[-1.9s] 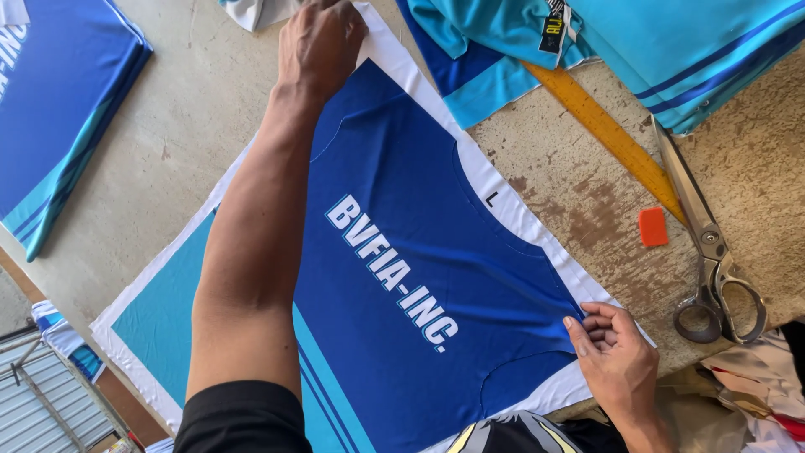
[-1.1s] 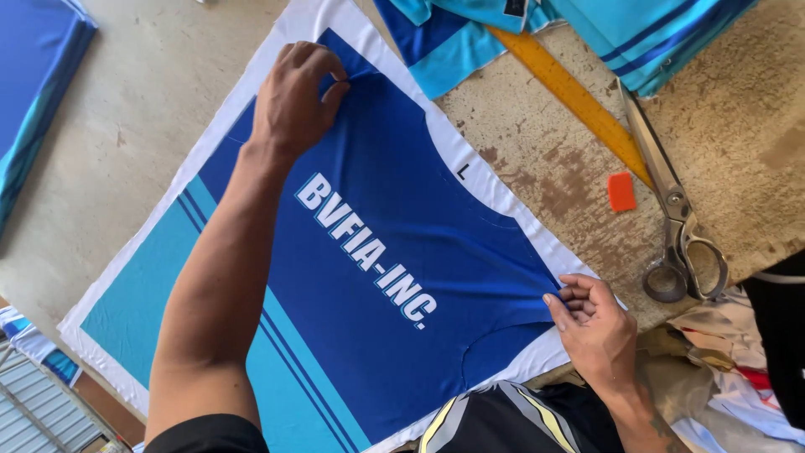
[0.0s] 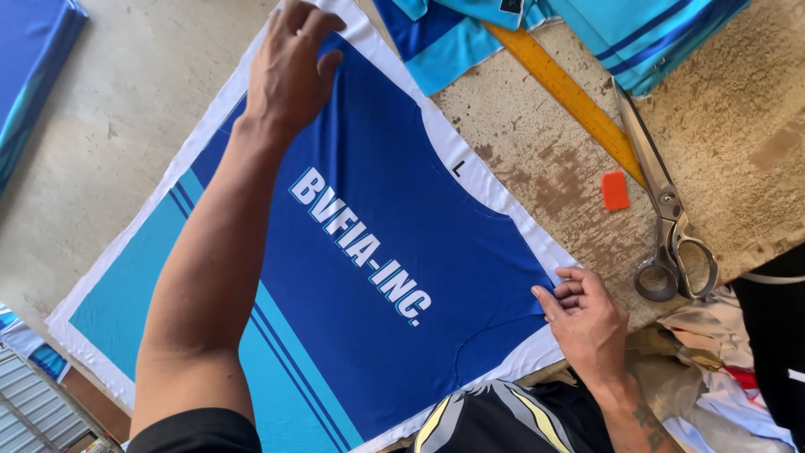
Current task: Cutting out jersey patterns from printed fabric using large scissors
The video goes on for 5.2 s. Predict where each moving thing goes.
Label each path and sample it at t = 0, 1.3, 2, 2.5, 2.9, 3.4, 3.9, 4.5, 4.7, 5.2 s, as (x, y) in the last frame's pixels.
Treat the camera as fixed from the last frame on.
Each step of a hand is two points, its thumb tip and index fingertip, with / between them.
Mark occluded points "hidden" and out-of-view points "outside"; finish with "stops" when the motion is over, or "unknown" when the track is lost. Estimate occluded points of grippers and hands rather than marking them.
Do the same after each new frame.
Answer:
blue and turquoise printed jersey panel: (314, 249) (311, 249) (306, 248) (309, 269) stops
large metal scissors: (667, 200) (667, 200) (667, 200) (667, 200) (667, 200) (667, 200) (660, 191) (652, 181) (650, 177) (679, 194)
left hand: (340, 53)/(339, 25) (355, 69)/(320, 13) (400, 106)/(365, 23) (404, 96)/(368, 13) (427, 410)/(427, 395) (452, 429)/(449, 414) outside outside (383, 440)/(350, 435) (566, 355)/(547, 337)
right hand: (534, 293)/(556, 275) (541, 290)/(553, 299) (532, 293)/(547, 258) (540, 292)/(557, 259) (573, 320)/(568, 301) (535, 345)/(541, 302) unknown

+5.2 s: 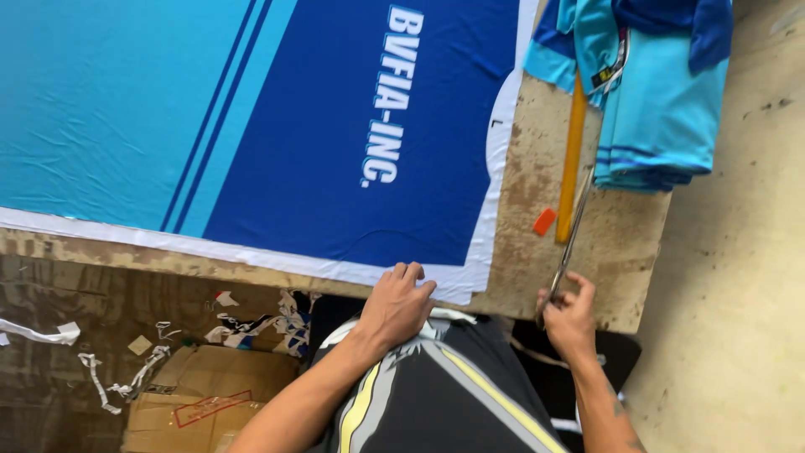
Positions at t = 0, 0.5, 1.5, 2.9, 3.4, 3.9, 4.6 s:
large metal scissors: (565, 258) (593, 320) (592, 291) (547, 307) (527, 290) (509, 273) (501, 240)
left hand: (434, 298)/(433, 279) (466, 57)/(487, 35) unknown
right hand: (541, 294)/(567, 277) (576, 364)/(600, 329) (616, 333)/(592, 290) (578, 343)/(558, 303) (554, 330)/(532, 291) (533, 308)/(513, 269) (539, 261)/(513, 239)

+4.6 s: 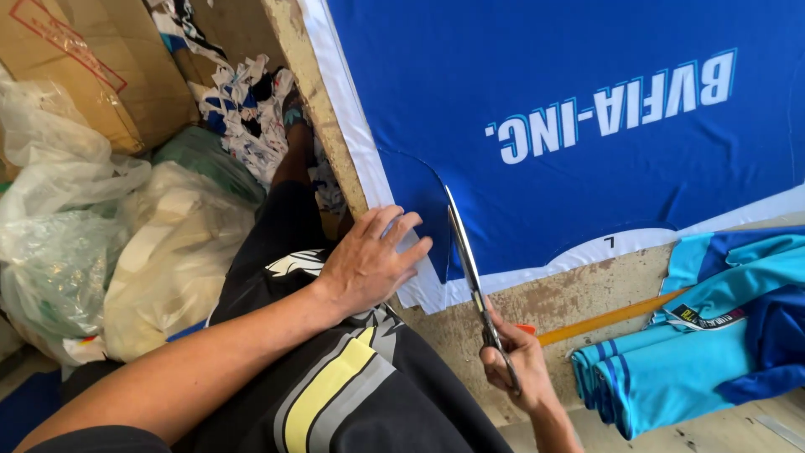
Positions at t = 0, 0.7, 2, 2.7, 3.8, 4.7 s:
large metal scissors: (478, 297) (529, 253) (527, 149) (485, 260) (406, 235) (380, 152)
curved blue and white fabric offcut: (415, 226) (415, 226) (415, 226) (369, 268) hidden hidden
left hand: (413, 268)/(426, 239) (407, 245)/(423, 238) (404, 237)/(421, 233) (364, 277)/(366, 271) (360, 119)/(317, 35) (351, 116)/(311, 26)
right hand: (483, 352)/(481, 303) (560, 298)/(526, 260) (572, 180)/(536, 148) (502, 321)/(493, 253) (383, 280)/(416, 223) (352, 206)/(387, 151)

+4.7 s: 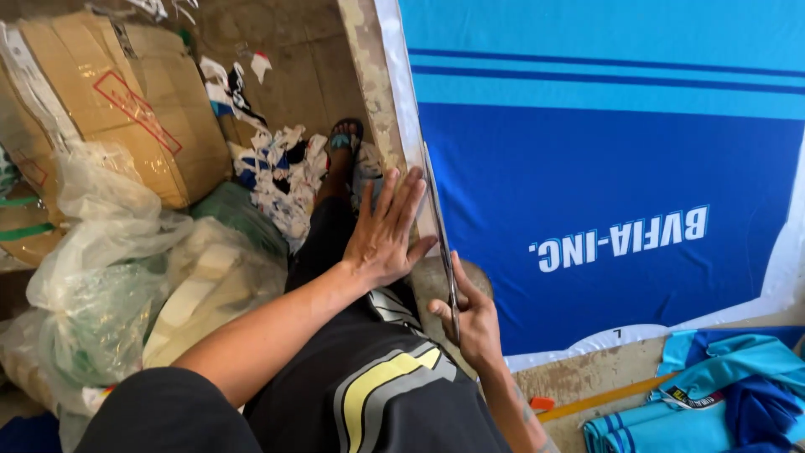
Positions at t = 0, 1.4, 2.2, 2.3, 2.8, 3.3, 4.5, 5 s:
large metal scissors: (449, 264) (422, 116) (410, 55) (404, 25) outside outside outside outside
left hand: (438, 243)/(423, 187) (411, 144)/(399, 56) (389, 12)/outside (390, 14)/outside outside outside outside outside
right hand: (427, 308)/(452, 262) (401, 160)/(425, 127) (385, 87)/(413, 59) (376, 62)/(404, 36) outside outside outside outside

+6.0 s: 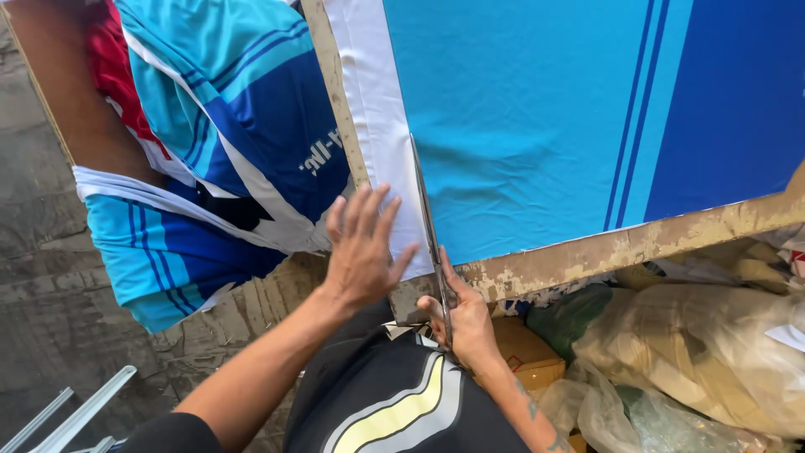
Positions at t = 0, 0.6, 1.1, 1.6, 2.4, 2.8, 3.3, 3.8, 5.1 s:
large metal scissors: (435, 258) (425, 198) (415, 157) (402, 83) (389, 8) outside (544, 183) outside outside
wide white fabric strip: (377, 120) (377, 120) (377, 120) (377, 120) (377, 120) (377, 120) (362, 139) (749, 339) hidden
left hand: (416, 239)/(394, 184) (410, 175)/(375, 83) (351, 14)/outside (359, 13)/outside (359, 16)/outside (357, 17)/outside (345, 62)/(337, 55) outside outside
right hand: (413, 298)/(434, 250) (403, 234)/(428, 195) (400, 184)/(421, 151) (384, 109)/(407, 91) (366, 12)/(391, 8) outside (544, 238)/(561, 177) outside outside

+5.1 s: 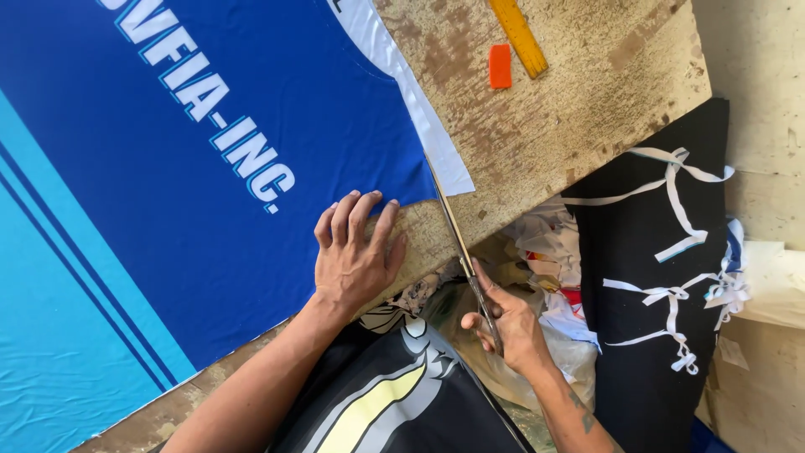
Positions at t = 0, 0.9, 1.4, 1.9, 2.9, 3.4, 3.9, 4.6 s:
large metal scissors: (470, 271) (451, 225) (503, 225) (457, 211) (534, 109) (524, 112) (497, 137) (472, 170)
left hand: (402, 233)/(395, 205) (400, 233)/(393, 203) (397, 229)/(390, 197) (390, 186)/(377, 147) (397, 196)/(384, 139) (399, 197)/(384, 139) (404, 194)/(384, 138) outside
right hand: (465, 319)/(474, 267) (451, 276)/(459, 213) (517, 261)/(510, 214) (451, 263)/(470, 205) (576, 155)/(538, 104) (563, 154)/(523, 105) (518, 184)/(494, 124) (504, 201)/(473, 148)

